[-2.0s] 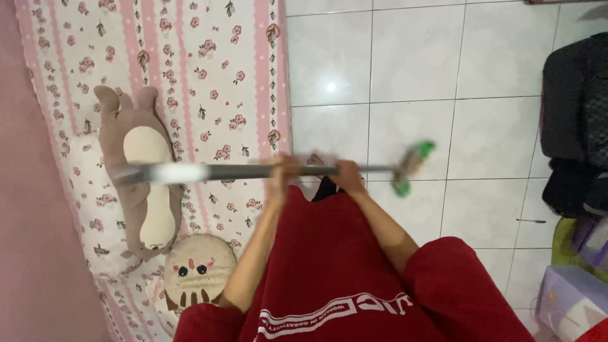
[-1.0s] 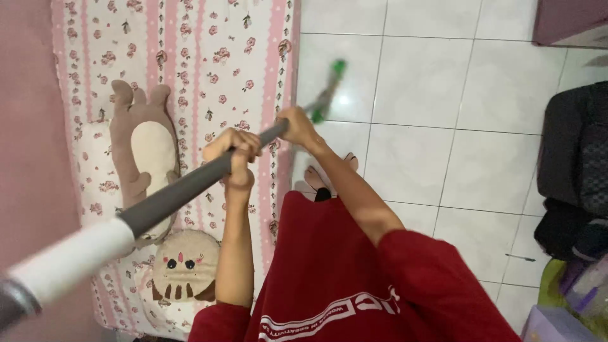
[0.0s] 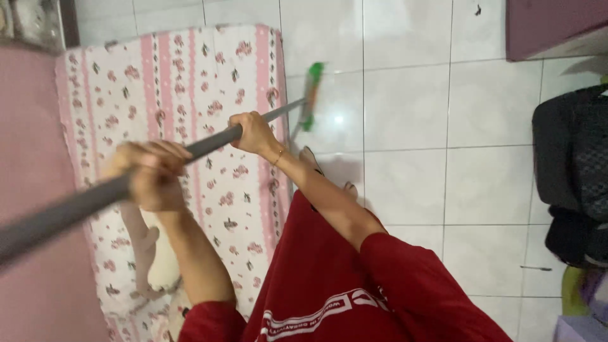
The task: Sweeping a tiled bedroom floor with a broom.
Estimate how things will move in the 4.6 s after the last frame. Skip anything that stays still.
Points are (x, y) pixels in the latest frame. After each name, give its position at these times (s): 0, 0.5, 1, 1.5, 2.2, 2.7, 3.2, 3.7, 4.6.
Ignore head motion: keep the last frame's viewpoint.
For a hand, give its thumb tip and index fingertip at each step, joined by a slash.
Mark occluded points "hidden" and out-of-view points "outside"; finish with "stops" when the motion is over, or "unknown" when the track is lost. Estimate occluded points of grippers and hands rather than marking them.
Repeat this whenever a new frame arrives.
grey-handled broom with green bristles: (220, 140) (296, 127) (248, 72) outside outside outside outside outside outside
left hand: (151, 155)/(156, 164) (267, 108)/(264, 121) (172, 32)/(175, 45) outside outside outside outside outside outside
right hand: (230, 136)/(233, 133) (309, 135)/(312, 134) (286, 93)/(292, 92) outside (276, 8)/(277, 6) outside outside outside outside

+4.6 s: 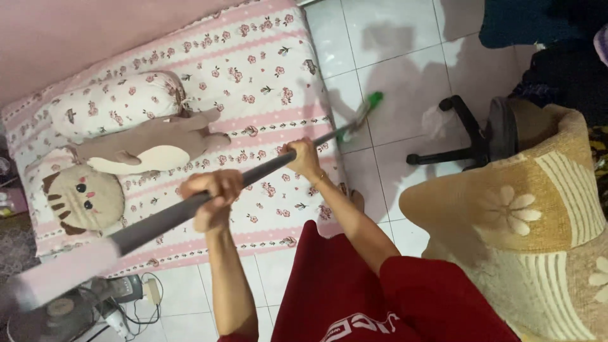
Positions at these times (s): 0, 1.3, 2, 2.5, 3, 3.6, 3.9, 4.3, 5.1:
grey-handled broom with green bristles: (274, 164) (285, 173) (331, 301) (363, 323) outside outside (376, 325) (377, 329) (345, 328)
left hand: (225, 205)/(218, 210) (246, 218)/(237, 222) (303, 302)/(299, 310) outside outside outside outside outside outside
right hand: (279, 150)/(286, 156) (288, 157)/(292, 157) (341, 291)/(344, 288) (358, 278)/(365, 276) (387, 331)/(388, 327) (382, 307)/(387, 311) (373, 297)/(383, 306) (366, 299)/(372, 295) (341, 300)/(346, 293)

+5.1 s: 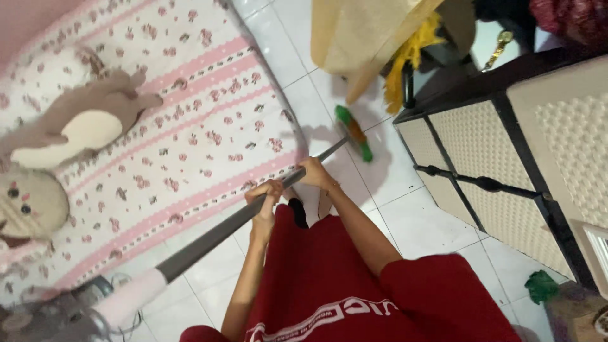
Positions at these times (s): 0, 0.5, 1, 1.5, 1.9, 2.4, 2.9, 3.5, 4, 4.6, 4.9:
grey-handled broom with green bristles: (291, 179) (311, 162) (277, 186) (264, 151) (322, 190) (251, 162) (312, 167) (283, 171) (297, 155) (322, 186) (265, 179)
left hand: (275, 190)/(272, 200) (301, 182)/(300, 187) (255, 204)/(256, 211) (250, 166)/(246, 176) (304, 183)/(308, 187) (191, 155)/(190, 172) (296, 155)/(299, 158) (247, 164)/(241, 177) (285, 153)/(280, 163) (298, 172)/(300, 182) (220, 171)/(214, 185)
right hand: (292, 177)/(296, 170) (319, 154)/(321, 150) (285, 182)/(288, 174) (264, 143)/(266, 140) (330, 192)/(335, 185) (264, 160)/(267, 154) (314, 169)/(318, 167) (294, 177)/(296, 169) (295, 158)/(300, 152) (331, 195)/(336, 195) (282, 183)/(281, 177)

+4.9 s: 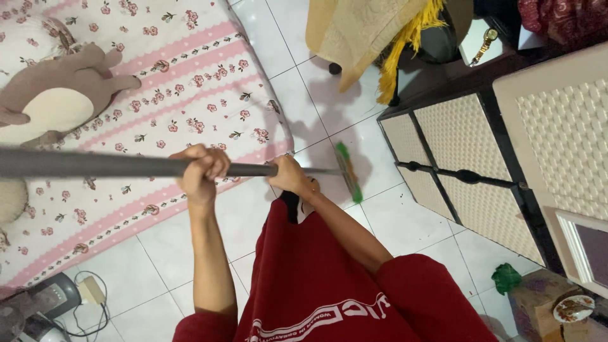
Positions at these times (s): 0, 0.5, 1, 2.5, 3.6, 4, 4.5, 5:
grey-handled broom with green bristles: (252, 170) (230, 151) (222, 134) (174, 27) outside outside outside outside
left hand: (207, 158)/(200, 173) (165, 137)/(161, 152) (156, 114)/(150, 131) (113, 17)/(129, 39) outside outside outside outside
right hand: (267, 176)/(267, 170) (253, 162)/(256, 159) (250, 143)/(257, 145) (206, 38)/(205, 40) outside outside outside outside

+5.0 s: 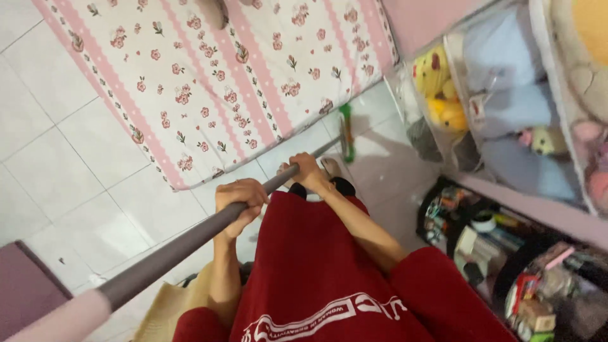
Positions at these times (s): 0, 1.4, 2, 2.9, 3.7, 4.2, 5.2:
grey-handled broom with green bristles: (280, 179) (251, 258) (171, 297) (104, 323) outside outside outside
left hand: (261, 210)/(251, 210) (213, 299)/(224, 307) outside outside outside outside outside
right hand: (283, 166)/(294, 169) (269, 238)/(270, 231) (202, 269)/(193, 268) (130, 298)/(127, 294) (199, 330)/(201, 317) (194, 323)/(198, 314) (206, 311)/(206, 310)

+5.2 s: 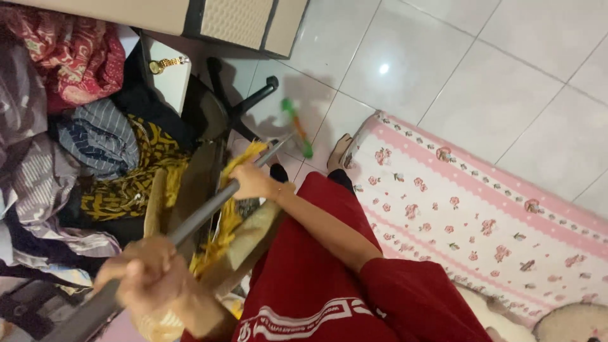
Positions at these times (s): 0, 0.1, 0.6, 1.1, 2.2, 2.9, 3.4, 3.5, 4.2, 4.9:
grey-handled broom with green bristles: (220, 198) (212, 206) (237, 186) (231, 189) (226, 187) (249, 175) (254, 155) (266, 150) (325, 83) outside
left hand: (136, 267)/(141, 282) (144, 265)/(154, 271) (192, 236)/(193, 248) (132, 251)/(146, 265) (198, 205)/(198, 221) (163, 254)/(165, 263) (201, 184)/(198, 201) (212, 185)/(210, 200) (274, 85)/(266, 92) outside
right hand: (234, 195)/(236, 190) (232, 202)/(232, 197) (251, 183)/(254, 174) (244, 190)/(243, 184) (232, 182)/(235, 177) (262, 167)/(269, 158) (264, 148)/(270, 132) (281, 144)/(284, 132) (331, 83)/(337, 76) (307, 3)/outside

